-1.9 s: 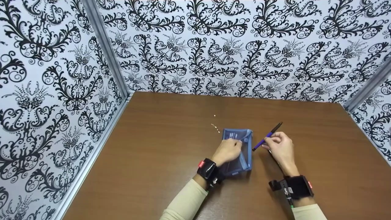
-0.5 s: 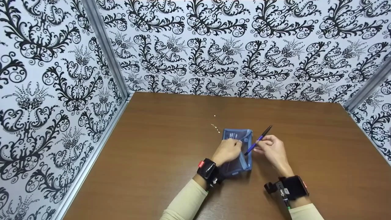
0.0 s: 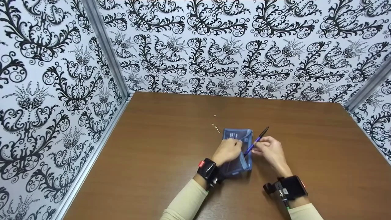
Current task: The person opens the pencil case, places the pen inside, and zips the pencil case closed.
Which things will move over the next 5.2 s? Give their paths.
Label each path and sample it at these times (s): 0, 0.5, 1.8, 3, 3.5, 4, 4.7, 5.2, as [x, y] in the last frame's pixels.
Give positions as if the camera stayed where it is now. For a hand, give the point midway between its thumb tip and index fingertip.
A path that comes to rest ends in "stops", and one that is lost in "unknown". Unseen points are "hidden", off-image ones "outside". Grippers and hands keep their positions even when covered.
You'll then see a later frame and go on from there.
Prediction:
purple pen with black grip: [256, 142] [254, 143] [246, 146] hidden hidden hidden hidden hidden
right hand: [258, 144] [255, 146] [249, 150] [253, 152] [261, 151] [279, 151] [285, 161] [282, 167]

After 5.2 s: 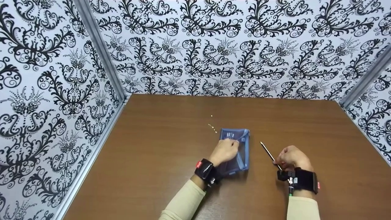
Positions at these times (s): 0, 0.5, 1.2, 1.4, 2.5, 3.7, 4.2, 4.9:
black pencil with white eraser: [275, 161] [272, 159] [272, 145] [272, 144] [257, 143] [250, 145] [248, 146] [243, 148]
right hand: [278, 165] [274, 165] [274, 145] [274, 144] [261, 143] [253, 145] [250, 146] [246, 148]

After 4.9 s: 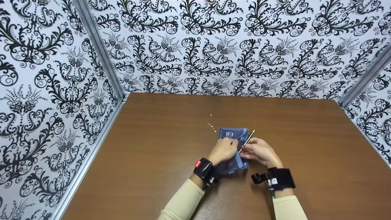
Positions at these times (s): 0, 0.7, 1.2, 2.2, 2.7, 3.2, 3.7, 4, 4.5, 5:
translucent blue zippered pencil case: [233, 151] [233, 151] [233, 151] [232, 149] [229, 147] [226, 145] [228, 143] [228, 143] [232, 140] [232, 140]
black pencil with white eraser: [243, 147] [239, 149] hidden hidden hidden hidden [225, 151] [225, 150] [228, 148] hidden
left hand: [237, 147] [237, 146] [237, 146] [234, 142] [230, 138] [229, 133] [212, 121] [206, 124] [209, 128] [211, 131]
right hand: [246, 147] [242, 148] [244, 148] [239, 162] [243, 157] [245, 152] [252, 149] [257, 146] [263, 142] [259, 138]

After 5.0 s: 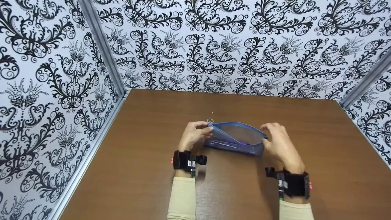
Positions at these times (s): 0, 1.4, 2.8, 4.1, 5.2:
translucent blue zippered pencil case: [235, 139] [239, 141] [245, 142] [241, 142] [239, 142]
purple pen with black grip: [235, 145] [244, 148] hidden hidden hidden
left hand: [214, 129] [210, 137] [218, 134] stops
right hand: [262, 137] [209, 130] [224, 131] [234, 133] [244, 134]

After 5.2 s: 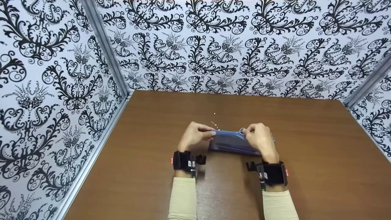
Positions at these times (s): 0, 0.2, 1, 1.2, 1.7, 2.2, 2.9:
right hand: [245, 134] [246, 134] [256, 136] [259, 135] [263, 136] [270, 136] [278, 138]

